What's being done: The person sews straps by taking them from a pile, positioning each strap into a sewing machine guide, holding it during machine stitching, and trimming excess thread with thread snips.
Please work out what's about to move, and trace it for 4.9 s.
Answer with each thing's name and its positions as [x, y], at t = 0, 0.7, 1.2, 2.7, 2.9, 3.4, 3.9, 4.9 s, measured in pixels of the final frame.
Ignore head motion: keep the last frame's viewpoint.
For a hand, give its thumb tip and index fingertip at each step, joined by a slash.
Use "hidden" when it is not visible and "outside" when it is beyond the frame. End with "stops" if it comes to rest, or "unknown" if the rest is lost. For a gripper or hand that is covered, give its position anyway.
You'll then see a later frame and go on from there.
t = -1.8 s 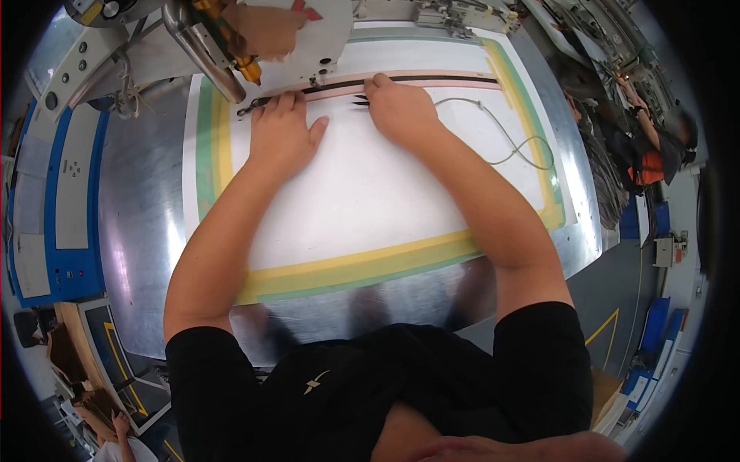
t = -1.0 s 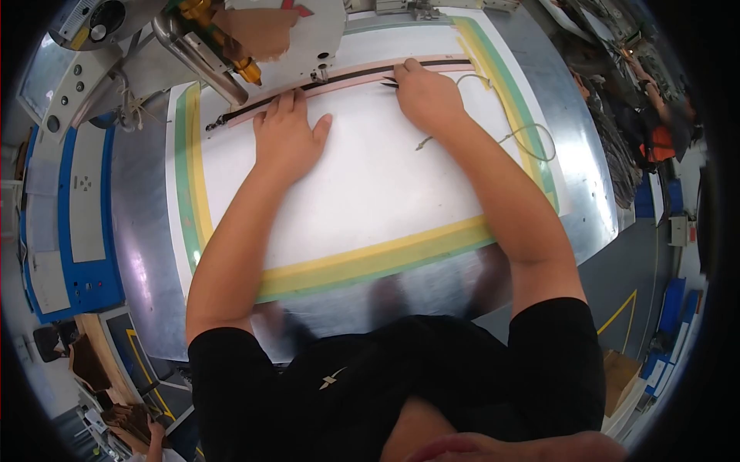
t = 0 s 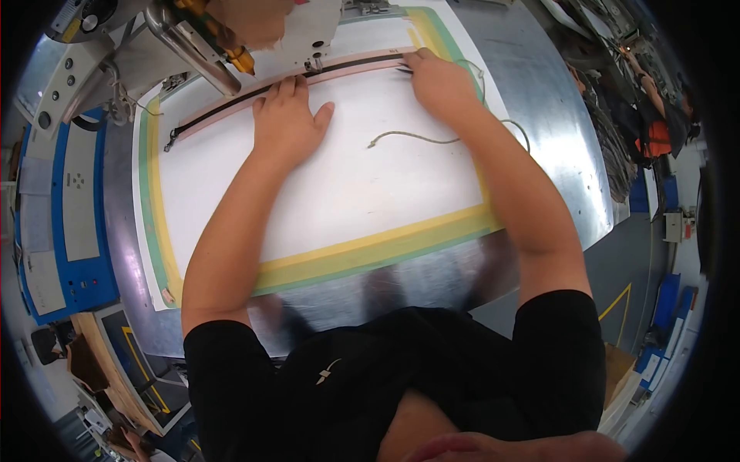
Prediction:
black strap with metal clasp: [284, 81] [270, 86] [246, 96] [227, 110] [225, 108] [231, 177] [237, 217] [258, 256]
black thread snips on a cord: [412, 70] [389, 77] [369, 85] [366, 96] [368, 97] [373, 88] [331, 89] [348, 301]
left hand: [325, 106]/[297, 79] [345, 101]/[318, 72] [347, 101]/[320, 71] [136, 152]/[132, 162] [127, 144]/[128, 157] [146, 296]/[158, 304] [172, 338]/[186, 340] [205, 310]/[245, 288]
right hand: [423, 74]/[411, 61] [403, 75]/[393, 69] [376, 88]/[361, 71] [375, 99]/[368, 87] [376, 100]/[368, 86] [370, 97]/[362, 77] [340, 95]/[323, 84] [319, 333]/[260, 255]

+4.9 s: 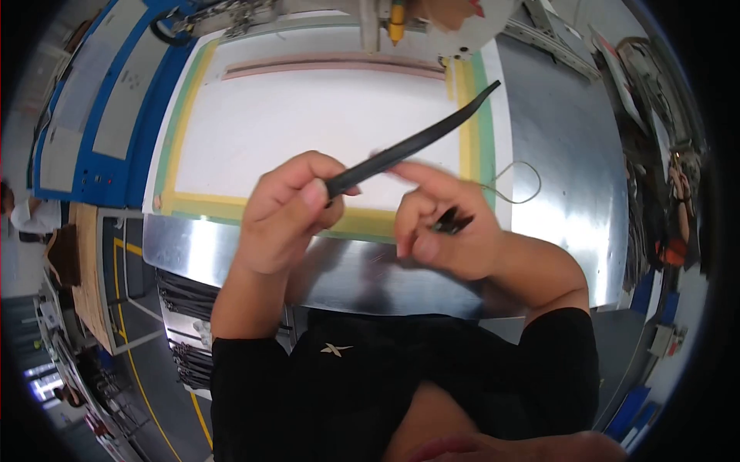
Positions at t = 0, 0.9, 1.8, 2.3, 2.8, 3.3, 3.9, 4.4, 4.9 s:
black strap with metal clasp: [387, 158] [535, 114] [567, 128] [533, 94] [530, 93] [518, 94] [451, 160] [92, 269] [110, 328]
black thread snips on a cord: [449, 223] [603, 138] [655, 170] [653, 168] [655, 173] [655, 171] [602, 190] [588, 159] [571, 155]
left hand: [310, 186]/[348, 189] [337, 175]/[347, 181] [312, 183]/[321, 199] [259, 121]/[273, 140] [267, 121]/[276, 140] [271, 123]/[278, 137] [397, 189]/[391, 145] [103, 274]/[117, 260] [100, 317]/[101, 311]
right hand: [416, 242]/[376, 166] [593, 104]/[574, 104] [668, 139]/[640, 109] [651, 134]/[641, 118] [656, 138]/[649, 117] [655, 138]/[647, 122] [629, 174]/[619, 146] [600, 128]/[574, 110] [585, 137]/[559, 117]

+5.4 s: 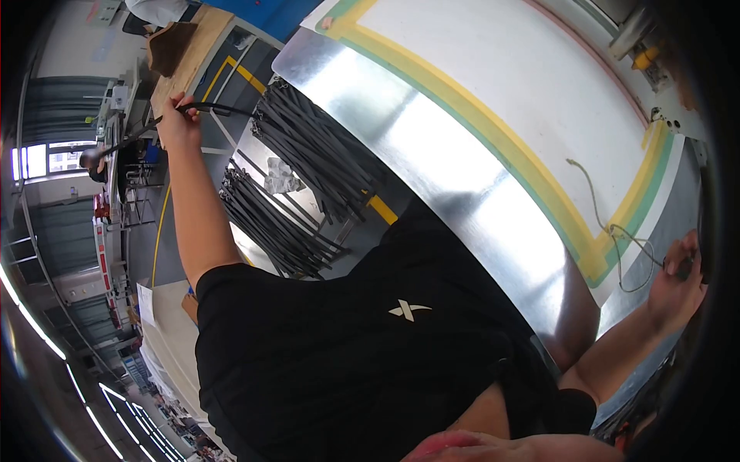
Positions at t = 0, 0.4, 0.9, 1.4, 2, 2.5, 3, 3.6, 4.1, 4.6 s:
black strap with metal clasp: [173, 112] [182, 96] [310, 147] hidden hidden hidden hidden hidden hidden hidden
black strap with metal clasp: hidden hidden hidden hidden [279, 216] [213, 135] [561, 107] [612, 145] [638, 143] [662, 191]
black thread snips on a cord: [684, 268] [679, 258] [675, 251] [642, 213] [629, 207] [614, 214] [611, 293] [631, 223] [683, 236] [665, 221]
left hand: [168, 99]/[182, 94] [181, 80]/[190, 80] [310, 144]/[306, 134] [283, 211]/[281, 218] [286, 208]/[285, 211] [186, 108]/[193, 105] [528, 69]/[535, 63] [575, 82]/[586, 82] [589, 63]/[591, 57] [631, 119]/[635, 132]
right hand: [695, 251]/[692, 241] [689, 242]/[682, 234] [687, 237]/[680, 225] [625, 201]/[619, 189] [610, 198]/[606, 190] [596, 208]/[593, 199] [601, 254]/[632, 219] [632, 215]/[637, 194] [678, 238]/[686, 222] [662, 214]/[667, 199]

